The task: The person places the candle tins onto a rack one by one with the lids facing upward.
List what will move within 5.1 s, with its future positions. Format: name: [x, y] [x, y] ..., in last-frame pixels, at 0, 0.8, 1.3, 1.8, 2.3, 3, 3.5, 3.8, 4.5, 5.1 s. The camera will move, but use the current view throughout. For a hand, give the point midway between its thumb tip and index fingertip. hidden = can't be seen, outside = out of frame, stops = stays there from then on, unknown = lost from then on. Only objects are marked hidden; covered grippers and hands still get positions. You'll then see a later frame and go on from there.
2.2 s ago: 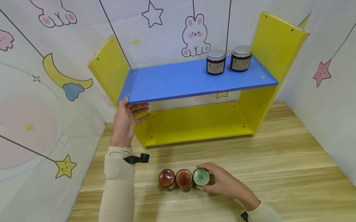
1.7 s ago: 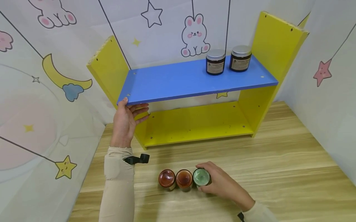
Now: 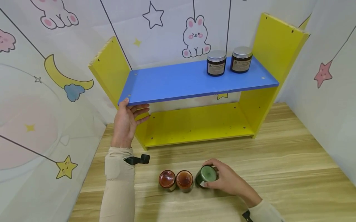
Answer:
right hand: [199, 174] [207, 173] [208, 173] [200, 176] [199, 178] [199, 177] [200, 176] [199, 176] [199, 173] [197, 177]

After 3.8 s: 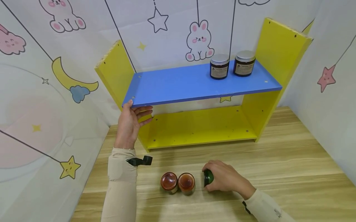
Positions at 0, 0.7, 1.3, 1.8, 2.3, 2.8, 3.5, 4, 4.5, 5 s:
green candle jar with black lid: [209, 178] [209, 175] [207, 183] [208, 183] [208, 183] [208, 182] [207, 171] [207, 159] [206, 144] [204, 129]
right hand: [201, 178] [201, 175] [200, 180] [200, 181] [201, 180] [199, 179] [201, 166] [201, 154] [200, 140] [198, 123]

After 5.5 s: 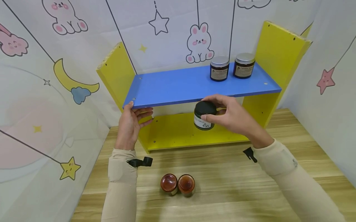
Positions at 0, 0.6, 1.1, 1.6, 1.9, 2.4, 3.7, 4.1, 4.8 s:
green candle jar with black lid: [205, 115] [205, 97] [206, 89] [202, 85] [201, 85] [201, 83] [196, 74] stops
right hand: [198, 110] [199, 91] [198, 83] [196, 80] [193, 80] [192, 78] [187, 67] [187, 66] [195, 63]

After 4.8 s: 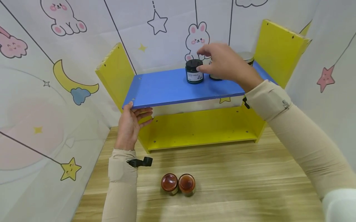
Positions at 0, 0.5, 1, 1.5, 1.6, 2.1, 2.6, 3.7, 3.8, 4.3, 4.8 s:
right hand: [193, 63] [198, 91] [198, 116] [193, 139] [193, 143] [189, 157] [187, 166] [185, 178] [185, 178] [181, 182] [180, 184]

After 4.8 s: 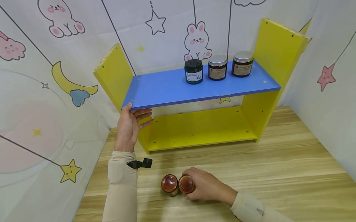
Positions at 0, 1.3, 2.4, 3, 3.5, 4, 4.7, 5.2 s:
amber candle jar with black lid: [187, 185] [189, 185] [195, 184] [199, 182] [201, 183] [202, 183] [201, 181] [200, 180]
right hand: [180, 185] [183, 185] [191, 181] [195, 180] [197, 181] [197, 180] [191, 178] [192, 178]

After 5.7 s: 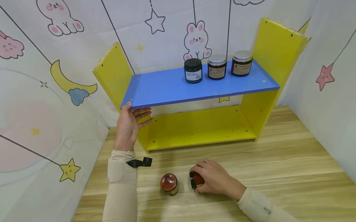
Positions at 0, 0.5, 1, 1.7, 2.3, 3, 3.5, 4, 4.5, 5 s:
amber candle jar with black lid: [197, 180] [197, 180] [194, 178] [197, 178] [197, 179] [198, 179] [198, 178] [199, 177] [199, 175] [199, 167]
right hand: [190, 179] [189, 179] [187, 177] [190, 177] [190, 176] [191, 176] [191, 175] [191, 175] [192, 172] [192, 164]

